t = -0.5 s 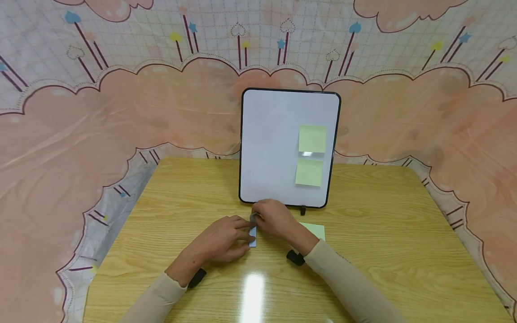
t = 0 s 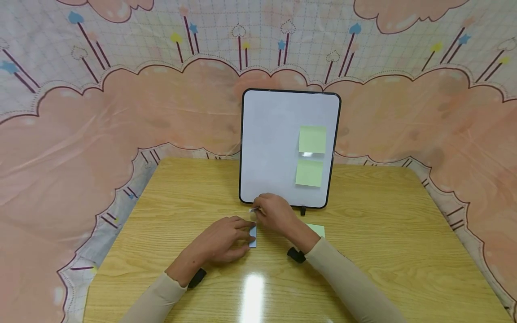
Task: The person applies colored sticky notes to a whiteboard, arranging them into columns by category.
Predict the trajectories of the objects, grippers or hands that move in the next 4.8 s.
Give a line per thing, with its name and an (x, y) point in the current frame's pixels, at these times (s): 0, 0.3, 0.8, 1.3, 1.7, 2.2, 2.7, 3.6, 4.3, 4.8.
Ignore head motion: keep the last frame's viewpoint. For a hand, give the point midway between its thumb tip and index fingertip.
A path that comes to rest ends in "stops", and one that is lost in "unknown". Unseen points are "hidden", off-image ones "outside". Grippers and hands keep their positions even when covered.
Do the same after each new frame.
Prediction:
narrow blue sticky note: (253, 213) (254, 204) (259, 193) (265, 184) (266, 177) (268, 170) (271, 164) (272, 151) (273, 143) (274, 138)
right hand: (249, 210) (251, 206) (258, 195) (261, 186) (264, 178) (265, 171) (267, 165) (270, 152) (272, 146) (274, 141)

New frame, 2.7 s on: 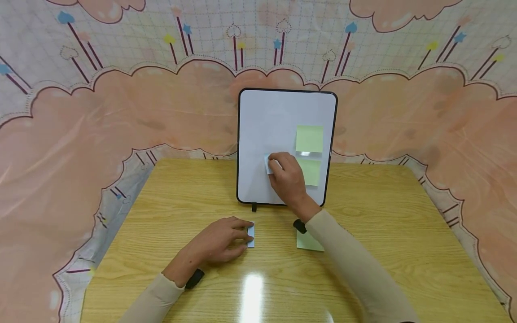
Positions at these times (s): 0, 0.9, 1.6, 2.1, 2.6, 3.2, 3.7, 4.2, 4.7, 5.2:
narrow blue sticky note: (268, 165) (269, 151) (270, 143) (271, 139) stops
right hand: (265, 165) (268, 153) (269, 146) (271, 142) (269, 139) (270, 137) (270, 137) (269, 139) stops

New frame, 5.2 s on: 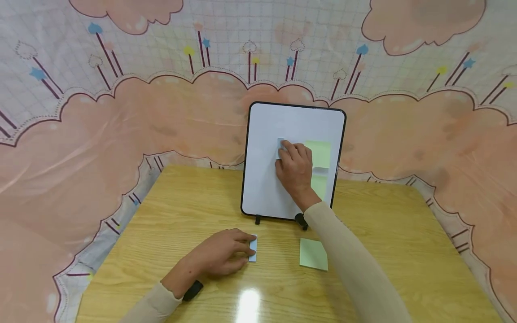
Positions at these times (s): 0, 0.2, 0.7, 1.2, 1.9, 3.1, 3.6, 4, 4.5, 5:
left hand: (246, 256) (246, 255) (246, 256) (246, 256) (249, 252) (259, 223) (262, 214) (265, 203) (268, 193) (269, 184)
right hand: (275, 153) (274, 154) (271, 156) (273, 158) (273, 160) (274, 163) stops

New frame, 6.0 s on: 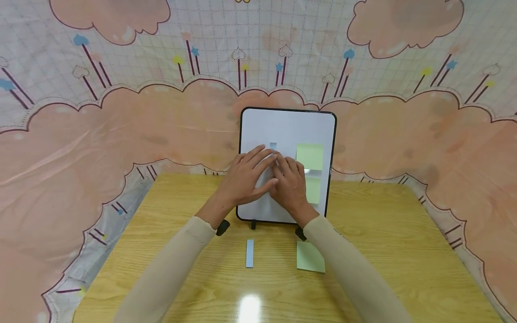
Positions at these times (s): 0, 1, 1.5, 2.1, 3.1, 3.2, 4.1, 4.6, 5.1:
right hand: (265, 165) (266, 164) (266, 165) (267, 165) (266, 165) (266, 165) (266, 172) (271, 181) (267, 194)

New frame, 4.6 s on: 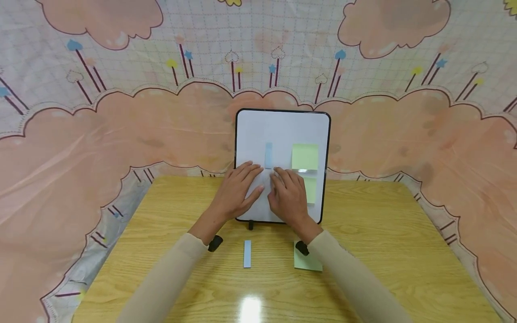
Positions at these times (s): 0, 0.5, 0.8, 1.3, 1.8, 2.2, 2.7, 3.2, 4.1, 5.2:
left hand: (258, 178) (248, 202) (243, 218) (241, 235) (242, 247) (240, 254) stops
right hand: (266, 181) (263, 194) (259, 204) (254, 218) (252, 226) (248, 236) (245, 253) (244, 265) (240, 268) (240, 266)

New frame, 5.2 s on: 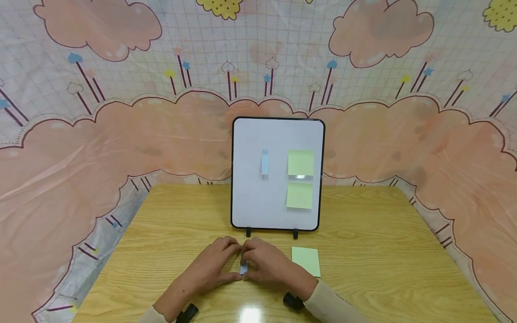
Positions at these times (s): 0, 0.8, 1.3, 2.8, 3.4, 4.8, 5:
narrow blue sticky note: (244, 265) (243, 264) (242, 264) (243, 258) (243, 255) (244, 251) (244, 250)
left hand: (239, 262) (239, 262) (238, 262) (238, 271) stops
right hand: (237, 273) (238, 272) (238, 266) (237, 251) (238, 251) (240, 246) (239, 245)

